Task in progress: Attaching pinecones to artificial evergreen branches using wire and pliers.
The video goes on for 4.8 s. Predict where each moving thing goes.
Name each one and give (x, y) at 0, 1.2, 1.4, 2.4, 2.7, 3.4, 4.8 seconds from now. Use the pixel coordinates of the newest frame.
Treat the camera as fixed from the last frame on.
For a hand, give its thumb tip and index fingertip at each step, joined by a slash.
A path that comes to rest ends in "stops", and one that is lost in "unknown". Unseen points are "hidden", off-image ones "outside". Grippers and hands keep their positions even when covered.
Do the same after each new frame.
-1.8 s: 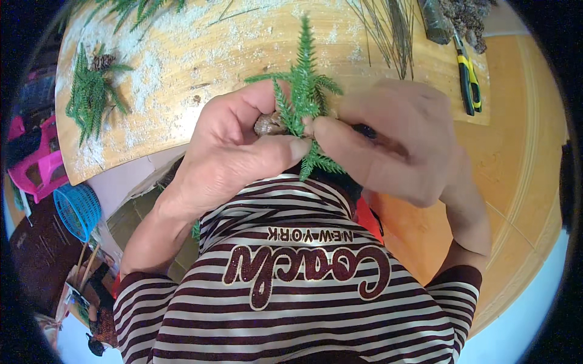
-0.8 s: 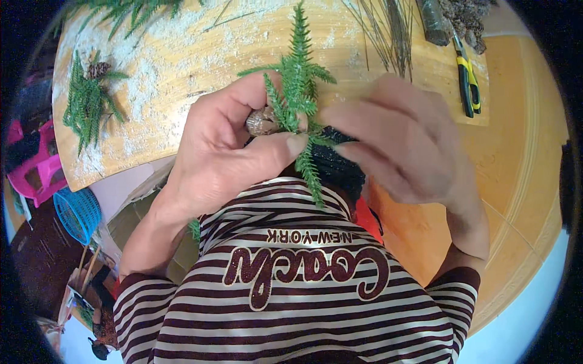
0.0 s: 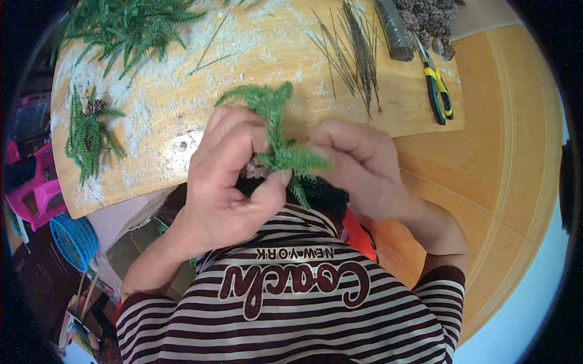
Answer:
evergreen sprig with attached pinecone: (278, 146) (264, 160) (261, 167) (290, 147) (312, 150) (239, 116) (208, 151)
yellow and black needle-nose pliers: (433, 80) (433, 80) (433, 80) (433, 80) (433, 80) (434, 78) (342, 147)
left hand: (273, 170)/(270, 151) (261, 181)/(276, 157) (259, 186)/(270, 160) (283, 179)/(300, 140) (315, 169)/(322, 137) (247, 140)/(252, 109) (220, 167)/(228, 141)
right hand: (306, 167)/(319, 169) (323, 188)/(317, 178) (295, 192)/(293, 182) (323, 162)/(318, 158) (339, 156)/(333, 152) (440, 106)/(452, 102) (330, 252)/(331, 220)

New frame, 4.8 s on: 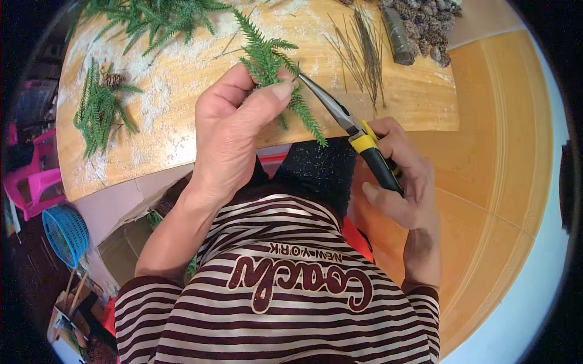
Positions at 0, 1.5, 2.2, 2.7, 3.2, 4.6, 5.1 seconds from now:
evergreen sprig with attached pinecone: (271, 73) (282, 80) (287, 82) (291, 90) (291, 91) (292, 84) (292, 84)
left hand: (284, 85)/(290, 69) (290, 81)/(294, 81) (289, 83)/(298, 76) (299, 93)/(307, 87) (300, 95)/(306, 92) (291, 94)/(305, 80) (291, 87)/(302, 76)
right hand: (372, 196)/(370, 166) (361, 166)/(365, 146) (375, 180)/(367, 158) (382, 181)/(370, 161) (373, 180)/(376, 158) (382, 209)/(362, 172) (381, 207)/(360, 173)

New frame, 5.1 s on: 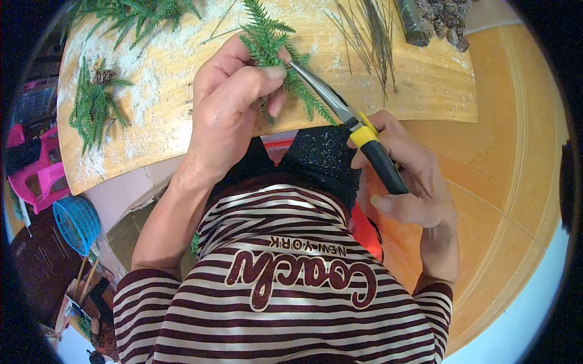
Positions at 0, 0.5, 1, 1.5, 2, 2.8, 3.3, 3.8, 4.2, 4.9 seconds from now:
evergreen sprig with attached pinecone: (275, 64) (277, 68) (278, 71) (277, 70) (280, 70) (279, 68) (282, 75) (286, 78) (289, 77) (290, 40)
yellow and black needle-nose pliers: (359, 127) (357, 131) (356, 134) (361, 129) (357, 125) (359, 123) (359, 120) (366, 125) (366, 129) (446, 111)
left hand: (274, 68)/(288, 53) (274, 77)/(289, 60) (271, 82)/(291, 64) (269, 83)/(290, 63) (276, 77)/(296, 59) (260, 62)/(294, 48) (248, 67)/(290, 54) (253, 73)/(302, 54) (250, 70)/(298, 57) (265, 50)/(305, 14)
right hand: (386, 210)/(363, 169) (377, 200)/(367, 170) (373, 195)/(365, 167) (380, 199)/(368, 169) (372, 189)/(363, 162) (370, 183)/(360, 146) (371, 173)/(360, 149) (378, 168)/(372, 150) (378, 169)/(373, 153) (430, 176)/(423, 144)

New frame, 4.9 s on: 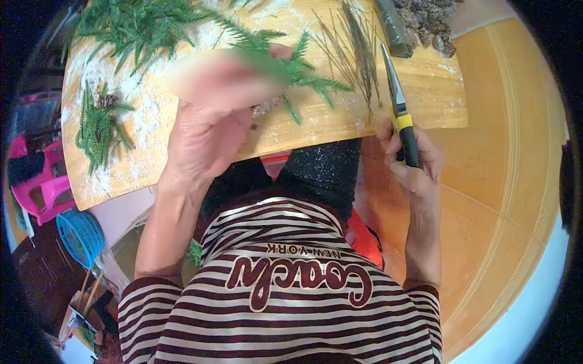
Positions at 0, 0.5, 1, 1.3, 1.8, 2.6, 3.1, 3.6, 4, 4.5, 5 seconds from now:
evergreen sprig with attached pinecone: (273, 67) (272, 56) (179, 74) (185, 84) (79, 98) (105, 91) stops
yellow and black needle-nose pliers: (402, 116) (418, 115) (421, 95) (426, 84) (424, 76) (435, 78) stops
small brown pinecone: hidden hidden outside outside outside outside outside outside outside outside (334, 62)
left hand: (249, 88)/(278, 55) (250, 81)/(272, 35) (163, 101)/(167, 68) (153, 114)/(160, 87) (54, 114)/(57, 101) (60, 112)/(50, 87) unknown
right hand: (397, 174)/(391, 147) (417, 157)/(419, 143) (424, 119)/(435, 113) (421, 100)/(433, 102) (425, 92)/(432, 89) (411, 48)/(419, 57) (397, 35)/(409, 48) (422, 48)/(427, 57) (432, 44)/(436, 52) (423, 36)/(428, 46) (393, 13)/(384, 1)

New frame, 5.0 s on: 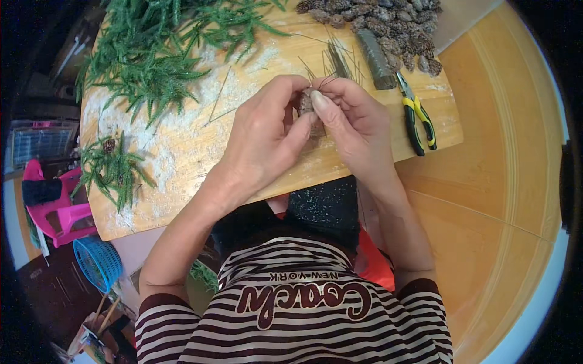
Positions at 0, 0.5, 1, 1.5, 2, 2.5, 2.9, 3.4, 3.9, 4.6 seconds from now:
small brown pinecone: (310, 109) (338, 104) (324, 131) (334, 127) (326, 122) (335, 114) (325, 88) (326, 137) (321, 123) (317, 118)
artificial evergreen branch: (232, 25) (237, 17) (242, 8) (226, 76) (257, 111) (275, 128) (273, 124) (256, 121) (264, 135) (270, 148)
thin brown wire: (322, 83) (346, 86) (340, 106) (334, 109) (305, 129) (315, 129) (307, 114) (308, 144) (300, 130) (292, 125)
left hand: (305, 113)/(305, 87) (255, 38)/(255, 20) (241, 15)/(235, 11) (175, 106)/(197, 94) (196, 158)/(213, 155) (197, 149)/(178, 104) (244, 147)/(246, 136) (219, 142)/(226, 129) (226, 139)/(239, 129) (254, 148)/(261, 144)
right hand: (318, 102)/(311, 84) (331, 113)/(329, 88) (332, 134)/(330, 104) (311, 142)/(312, 116) (277, 159)/(275, 136) (298, 156)/(298, 139) (293, 135)/(283, 115) (293, 167)/(288, 143) (290, 154)/(290, 140) (292, 154)/(290, 136)

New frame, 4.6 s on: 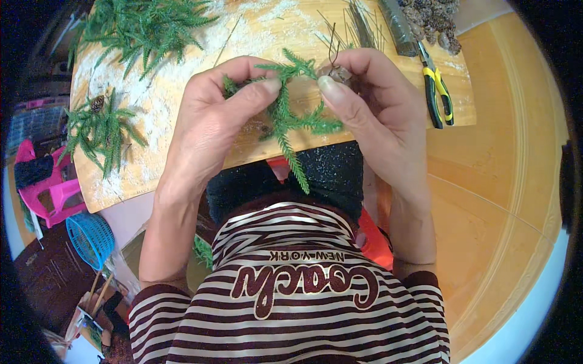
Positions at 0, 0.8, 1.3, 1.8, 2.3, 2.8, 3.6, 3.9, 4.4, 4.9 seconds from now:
small brown pinecone: (336, 77) (292, 111) (285, 114) (283, 111) (283, 110) (280, 111) (279, 109) (273, 114) (276, 125) (273, 133)
artificial evergreen branch: (282, 102) (234, 100) (245, 99) (254, 96) (257, 100) (260, 106) (270, 85) (265, 89) (260, 105) (252, 114)
thin brown wire: (333, 52) (262, 95) (261, 95) (262, 95) (249, 81) (248, 88) (258, 72) (255, 71) (264, 87) (261, 92)
left hand: (273, 78)/(283, 76) (209, 80)/(212, 76) (223, 92)/(218, 87) (239, 95)/(237, 88) (240, 104)/(243, 93) (244, 112)/(244, 98) (257, 97)/(255, 82) (257, 97)/(252, 86) (263, 108)/(257, 101) (258, 112)/(257, 101)
right hand: (329, 90)/(327, 67) (286, 124)/(286, 104) (278, 121)/(284, 113) (280, 116)/(283, 108) (277, 114)/(292, 81) (274, 118)/(282, 92) (300, 113)/(317, 83) (293, 118)/(303, 91) (286, 84)/(287, 60) (270, 117)/(268, 104)

